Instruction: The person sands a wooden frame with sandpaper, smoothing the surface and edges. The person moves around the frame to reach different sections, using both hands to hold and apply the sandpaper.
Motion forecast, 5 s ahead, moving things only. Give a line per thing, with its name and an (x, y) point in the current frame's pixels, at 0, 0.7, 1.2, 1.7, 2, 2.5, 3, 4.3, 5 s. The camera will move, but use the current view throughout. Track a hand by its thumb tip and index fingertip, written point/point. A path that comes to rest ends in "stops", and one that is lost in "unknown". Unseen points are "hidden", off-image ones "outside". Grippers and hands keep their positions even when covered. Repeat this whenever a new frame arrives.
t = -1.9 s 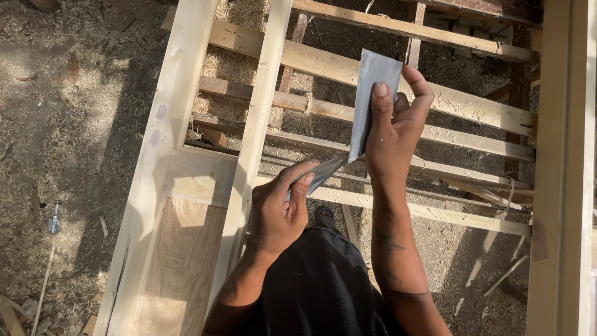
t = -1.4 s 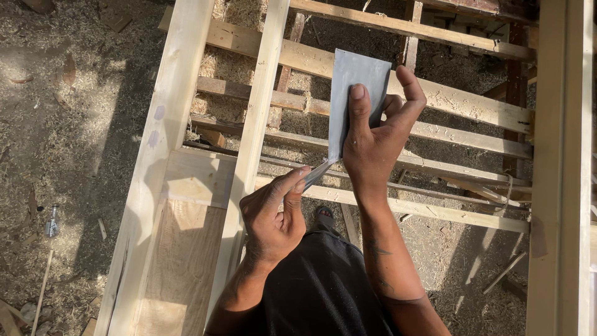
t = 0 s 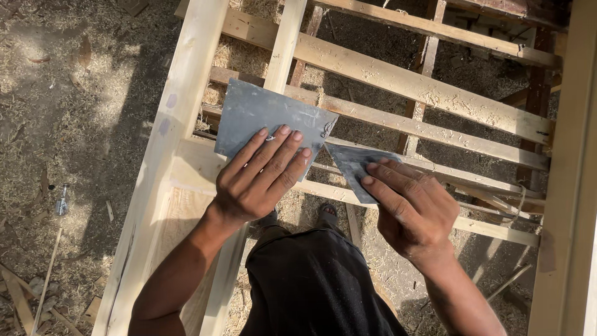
flat metal putty scraper: (272, 124) (278, 142) (257, 191) (274, 195) (283, 186) (431, 254) outside outside outside
flat metal putty scraper: (359, 169) (347, 143) (367, 204) (360, 239) (358, 262) (405, 327) outside outside outside
left hand: (296, 161)/(306, 149) (298, 179)/(308, 170) (269, 190)/(266, 178) (259, 185)/(259, 189) (283, 164)/(286, 164) (455, 236)/(451, 247) outside outside outside
right hand: (381, 187)/(372, 184) (377, 157)/(367, 154) (374, 202)/(376, 207) (370, 237)/(371, 237) (367, 264)/(368, 262) (414, 335)/(416, 332) outside outside outside

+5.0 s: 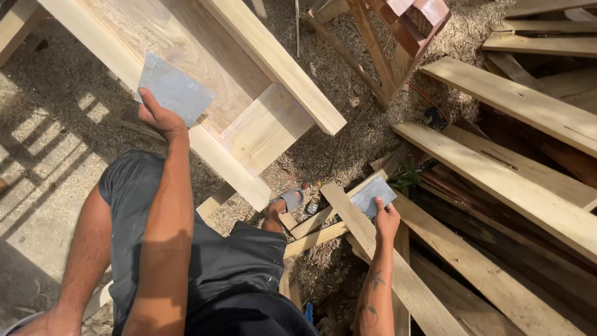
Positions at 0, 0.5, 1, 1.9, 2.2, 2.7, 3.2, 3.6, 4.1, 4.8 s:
flat metal putty scraper: (174, 90) (180, 90) (179, 90) (182, 81) (225, 125) (257, 161) (230, 120) outside outside outside
flat metal putty scraper: (373, 197) (313, 213) (325, 189) (322, 78) (320, 31) (213, 25) (169, 59) outside outside outside
left hand: (141, 90)/(158, 89) (152, 89)/(170, 95) (149, 95)/(171, 101) (146, 86)/(163, 89) (207, 131)/(209, 130) (247, 166)/(247, 160) (213, 128)/(205, 131) outside outside outside
right hand: (379, 196)/(374, 201) (306, 207)/(313, 213) (329, 186)/(329, 185) (308, 63)/(311, 74) (318, 6)/(318, 22) (224, 7)/(215, 10) (184, 46)/(180, 49) outside outside outside

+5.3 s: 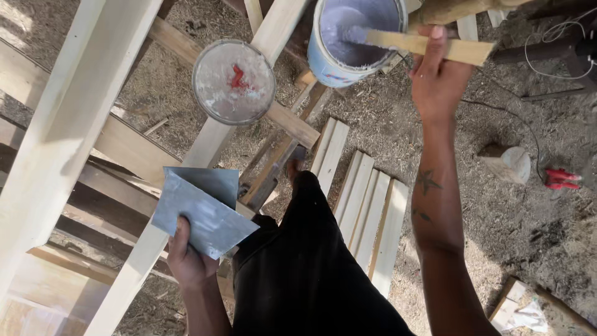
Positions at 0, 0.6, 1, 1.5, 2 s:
flat metal putty scraper: (201, 216) (226, 178) (244, 117) (269, 44) (303, 11)
flat metal putty scraper: (211, 185) (236, 143) (242, 72) (232, 5) outside
wooden stirring stick: (417, 45) (416, 46) (443, 34) (496, 32) (531, 6)
left hand: (177, 223)/(185, 202) (196, 179)/(212, 163) (215, 122)/(227, 108) (245, 40)/(260, 37) (284, 1)/(302, 11)
right hand: (437, 31)/(418, 36) (453, 31)/(418, 36) (504, 22)/(463, 30) outside/(552, 37) outside

